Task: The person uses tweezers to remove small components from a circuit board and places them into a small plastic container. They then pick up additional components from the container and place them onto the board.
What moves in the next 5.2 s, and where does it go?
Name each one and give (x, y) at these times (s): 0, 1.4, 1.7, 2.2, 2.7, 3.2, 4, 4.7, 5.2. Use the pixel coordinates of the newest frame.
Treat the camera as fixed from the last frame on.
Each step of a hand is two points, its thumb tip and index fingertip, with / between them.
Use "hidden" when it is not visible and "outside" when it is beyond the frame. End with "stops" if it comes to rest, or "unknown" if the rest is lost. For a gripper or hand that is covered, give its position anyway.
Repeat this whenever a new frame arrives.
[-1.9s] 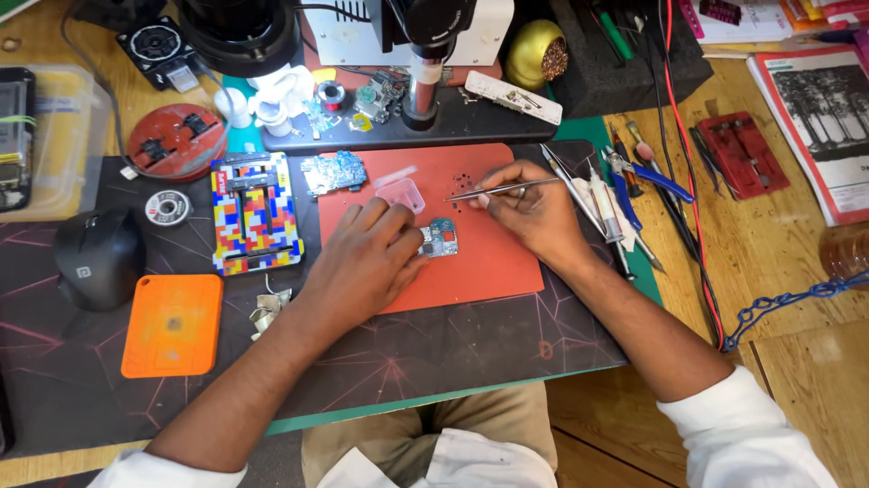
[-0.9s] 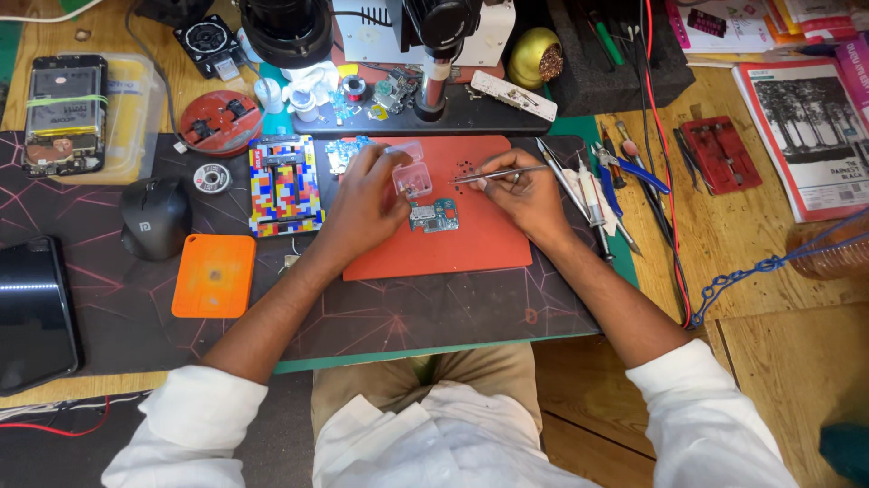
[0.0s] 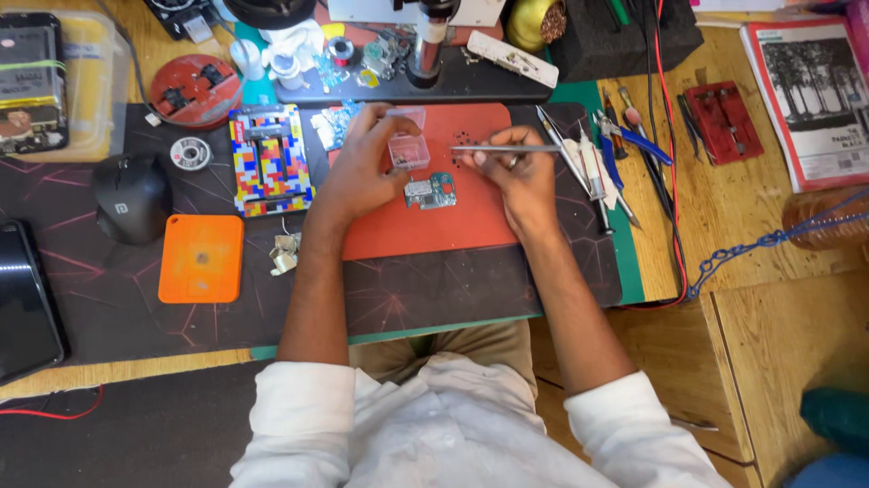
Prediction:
silver straight tweezers: (505, 148) (499, 137) (499, 140) (501, 141) (500, 140) (484, 139) (485, 143) (500, 141) (505, 147)
left hand: (400, 173)/(411, 131) (404, 167)/(412, 127) (406, 167)/(412, 128) (408, 164)/(412, 131) (411, 166)/(413, 133) (413, 168)/(420, 135) (416, 167)/(418, 140) (409, 151)/(405, 139) (405, 146)/(401, 136)
right hand: (478, 156)/(495, 140) (472, 149)/(483, 134) (472, 149)/(482, 137) (472, 150)/(483, 137) (474, 149)/(483, 137) (458, 149)/(468, 136) (457, 152)/(469, 137) (474, 145)/(488, 130) (478, 158)/(491, 143)

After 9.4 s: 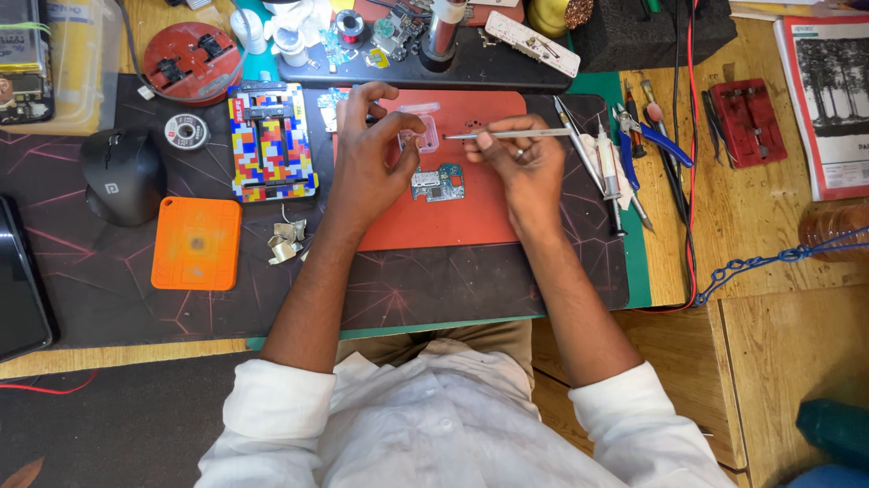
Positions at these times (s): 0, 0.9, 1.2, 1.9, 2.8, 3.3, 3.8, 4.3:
silver straight tweezers: (509, 134) (486, 134) (489, 135) (504, 136) (527, 159) (527, 159) (500, 132) (492, 130)
right hand: (484, 135)/(494, 127) (457, 142)/(471, 127) (460, 141)/(473, 128) (477, 140)/(492, 127) (501, 162)/(512, 152) (500, 161)/(512, 151) (473, 135)/(486, 126) (465, 131)/(476, 123)

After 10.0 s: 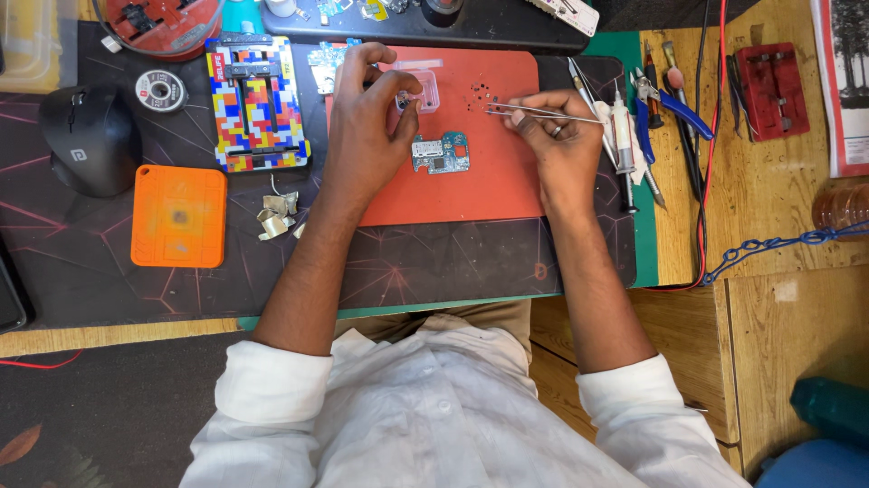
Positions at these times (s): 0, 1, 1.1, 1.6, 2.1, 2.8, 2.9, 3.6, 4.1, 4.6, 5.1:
silver straight tweezers: (545, 113) (544, 115) (549, 114) (516, 161) (516, 171) (568, 157) (563, 151) (562, 143) stops
thin pointed metal tweezers: hidden hidden hidden hidden hidden hidden hidden (587, 89) (587, 89) (586, 80) (632, 51)
right hand: (517, 114)/(526, 103) (519, 115)/(529, 106) (519, 117)/(529, 106) (509, 156)/(519, 148) (504, 163)/(516, 156) (545, 141)/(552, 135) (546, 139)/(559, 126) (592, 98)/(597, 80) (634, 54)/(649, 49) (604, 73)/(616, 65) (660, 32)/(658, 25)

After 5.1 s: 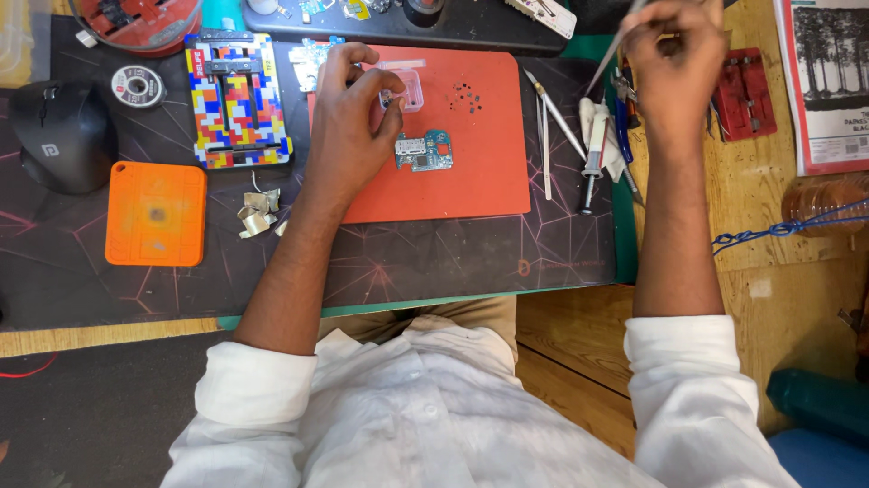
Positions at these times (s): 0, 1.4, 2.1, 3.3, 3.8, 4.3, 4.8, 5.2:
dark tweezers: (712, 91) (712, 91) (712, 91) (774, 82) (561, 101) (515, 97) (508, 102) (508, 100)
thin pointed metal tweezers: (611, 52) (567, 84) stops
syringe with black plunger: (595, 152) hidden (613, 148) stops
right hand: (637, 34)/(635, 27) (563, 132)/(577, 115) (637, 130)/(643, 115) (766, 104)/(770, 96) (516, 135)/(528, 104) (480, 109)/(485, 91) stops

